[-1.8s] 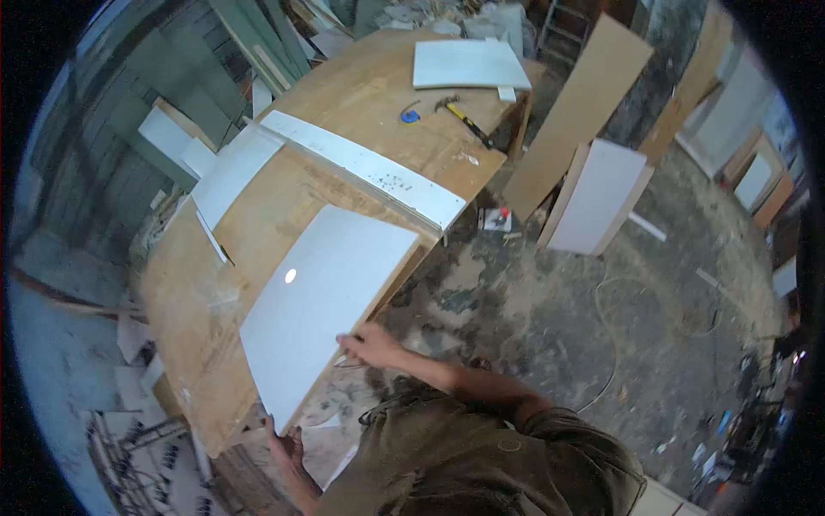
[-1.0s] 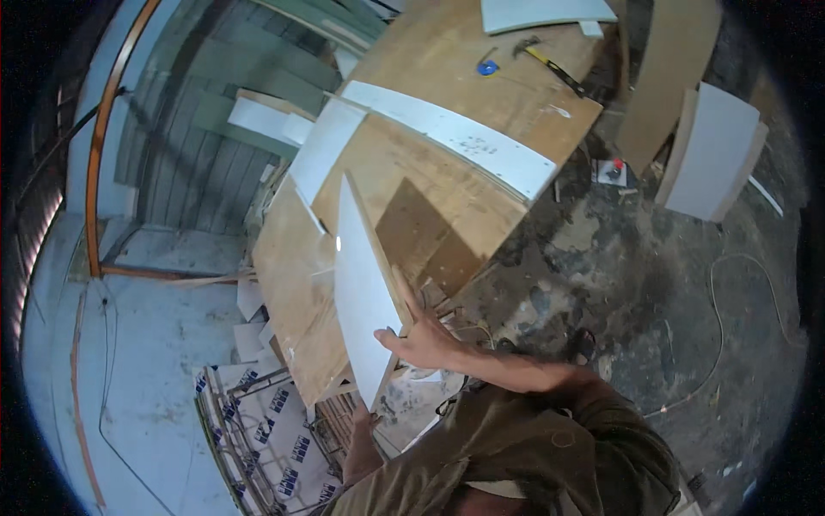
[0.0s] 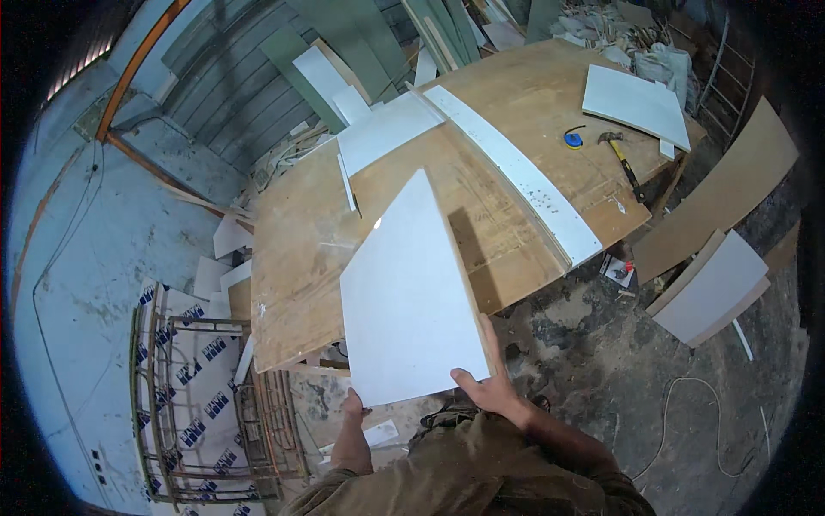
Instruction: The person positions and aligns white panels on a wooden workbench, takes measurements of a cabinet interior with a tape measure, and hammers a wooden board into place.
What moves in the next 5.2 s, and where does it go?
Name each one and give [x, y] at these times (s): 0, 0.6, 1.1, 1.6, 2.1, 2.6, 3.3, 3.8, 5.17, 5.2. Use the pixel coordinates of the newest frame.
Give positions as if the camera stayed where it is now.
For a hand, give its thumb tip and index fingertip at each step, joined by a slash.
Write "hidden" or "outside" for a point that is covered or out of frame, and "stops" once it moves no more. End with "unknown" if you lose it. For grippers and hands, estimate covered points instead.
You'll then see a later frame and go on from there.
large white laminated panel: [410, 303] [415, 307] [411, 308] [408, 307] [415, 309] [452, 301] [452, 273] [455, 260] [449, 236] [448, 236]
left hand: [349, 382]/[363, 391] [417, 228]/[397, 206] [432, 162]/[438, 172] [421, 161]/[432, 170] [441, 168]/[446, 170] [363, 347]/[350, 338] [392, 346]/[388, 343] [385, 332]/[379, 324] unknown
right hand: [456, 368]/[483, 314] [481, 380]/[509, 338] [467, 420]/[506, 381] [465, 415]/[502, 376] [472, 409]/[513, 370] [541, 350]/[549, 338] [546, 278]/[549, 304] [544, 276]/[551, 293] [485, 295]/[481, 262] [485, 294]/[481, 261]

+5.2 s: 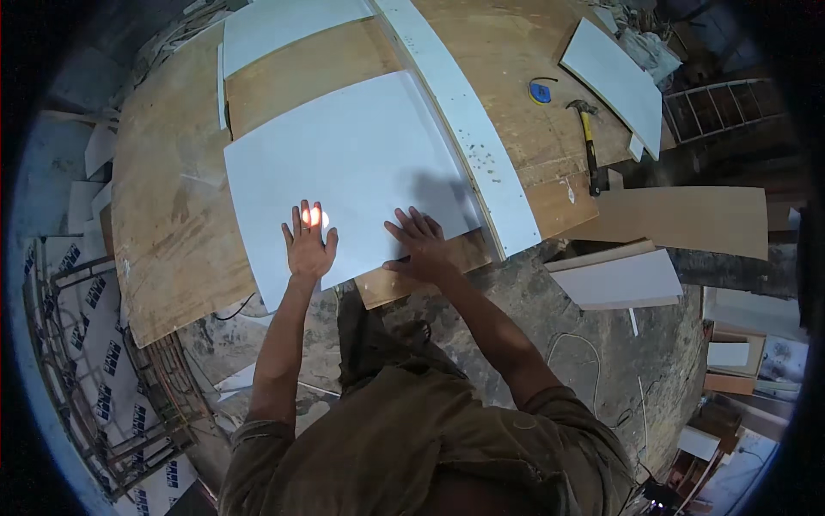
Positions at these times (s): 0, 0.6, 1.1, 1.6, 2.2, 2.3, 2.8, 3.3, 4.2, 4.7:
large white laminated panel: [348, 181] [334, 190] [323, 202] [300, 211] [306, 208] [307, 185] [353, 231] [364, 248] [374, 234] [357, 214]
right hand: [387, 263]/[388, 221] [403, 257]/[397, 215] [408, 259]/[408, 222] [416, 266]/[413, 235] [461, 135]/[460, 117] [476, 167]/[470, 155] [448, 291]/[431, 272] [424, 306]/[409, 311] [422, 305]/[414, 300] [447, 261]/[444, 282]

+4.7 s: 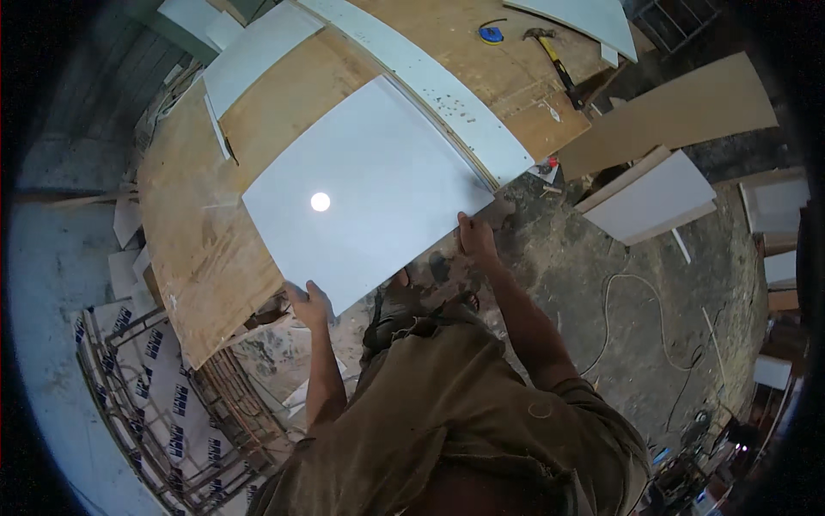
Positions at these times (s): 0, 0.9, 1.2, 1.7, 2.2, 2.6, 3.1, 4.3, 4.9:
large white laminated panel: [363, 191] [369, 178] [352, 177] [343, 179] [334, 161] [334, 153] [330, 154] [329, 140] [318, 137]
left hand: [307, 280]/[286, 277] [316, 257]/[302, 251] [318, 250]/[294, 240] unknown
right hand: [458, 212]/[463, 235] [462, 196]/[471, 204] [436, 219]/[442, 191] [422, 232]/[403, 186] [404, 211]/[394, 168] [399, 205]/[387, 163] [395, 204]/[382, 162] [389, 187]/[379, 150] [377, 179]/[371, 142]

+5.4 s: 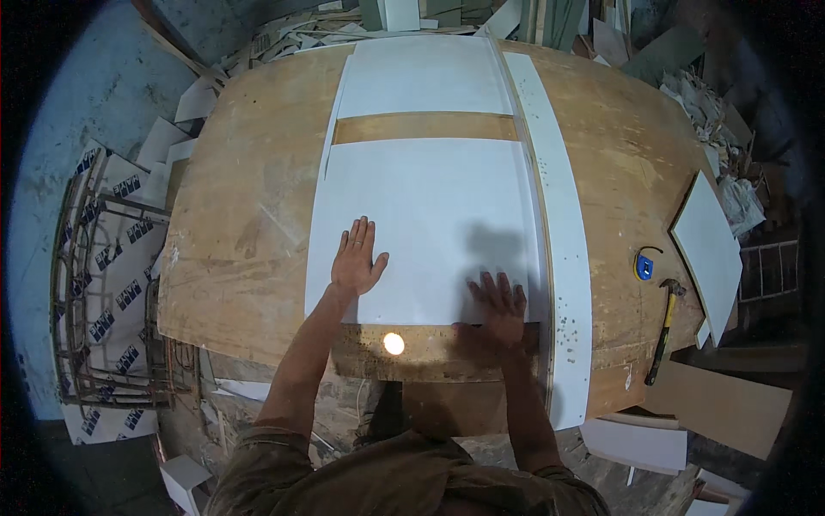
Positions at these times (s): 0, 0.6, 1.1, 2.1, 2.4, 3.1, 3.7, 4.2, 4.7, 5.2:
large white laminated panel: [428, 228] [427, 211] [426, 201] [423, 192] [420, 190] [421, 176] [425, 167] [426, 168] [417, 170] [432, 170]
left hand: [384, 251]/[368, 220] [386, 233]/[370, 203] unknown
right hand: [459, 319]/[474, 279] [459, 302]/[476, 262] [458, 290]/[474, 251] [461, 279]/[476, 239] [460, 275]/[476, 237] [457, 258]/[476, 220] [455, 248]/[474, 210] [460, 251]/[478, 211] [460, 120]/[475, 99] [447, 113]/[465, 97]

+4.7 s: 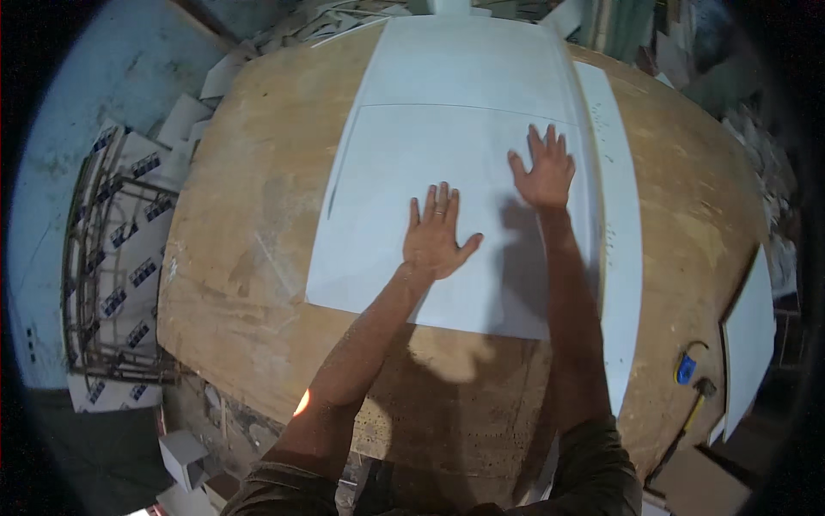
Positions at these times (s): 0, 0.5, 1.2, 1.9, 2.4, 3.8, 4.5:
large white laminated panel: [449, 213] [469, 213] [451, 206] [454, 196] [458, 184] [467, 165] [449, 161]
smaller white laminated panel: [464, 63] [484, 72] [464, 64] [469, 52] [469, 49] [480, 39] [461, 34]
right hand: [512, 151]/[535, 123] [496, 136]/[520, 114] [496, 120]/[519, 98] [489, 100]/[504, 79] unknown

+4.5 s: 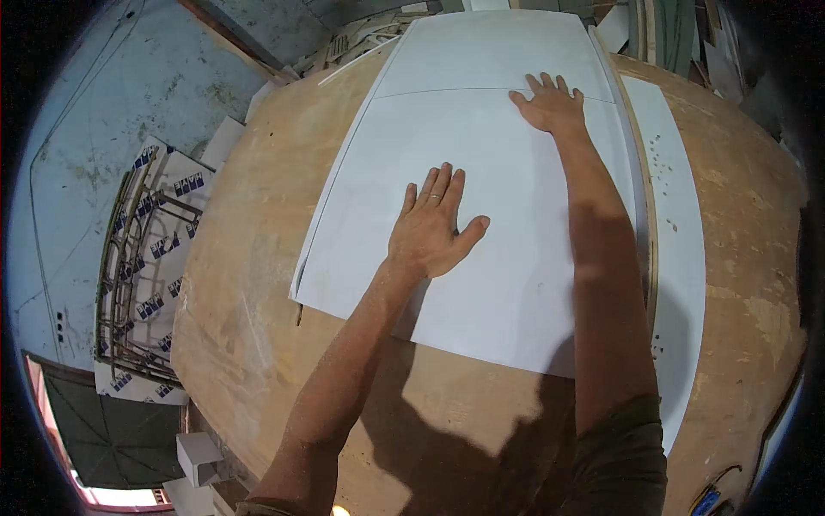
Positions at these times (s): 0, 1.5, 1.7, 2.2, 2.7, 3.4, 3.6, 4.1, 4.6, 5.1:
large white laminated panel: [470, 217] [476, 207] [474, 207] [472, 200] [475, 201] [471, 195] [482, 200] [456, 193] [472, 194] [461, 192]
smaller white laminated panel: [490, 52] [490, 45] [489, 46] [486, 39] [489, 41] [481, 36] [487, 36] [451, 46] [458, 33] [451, 31]

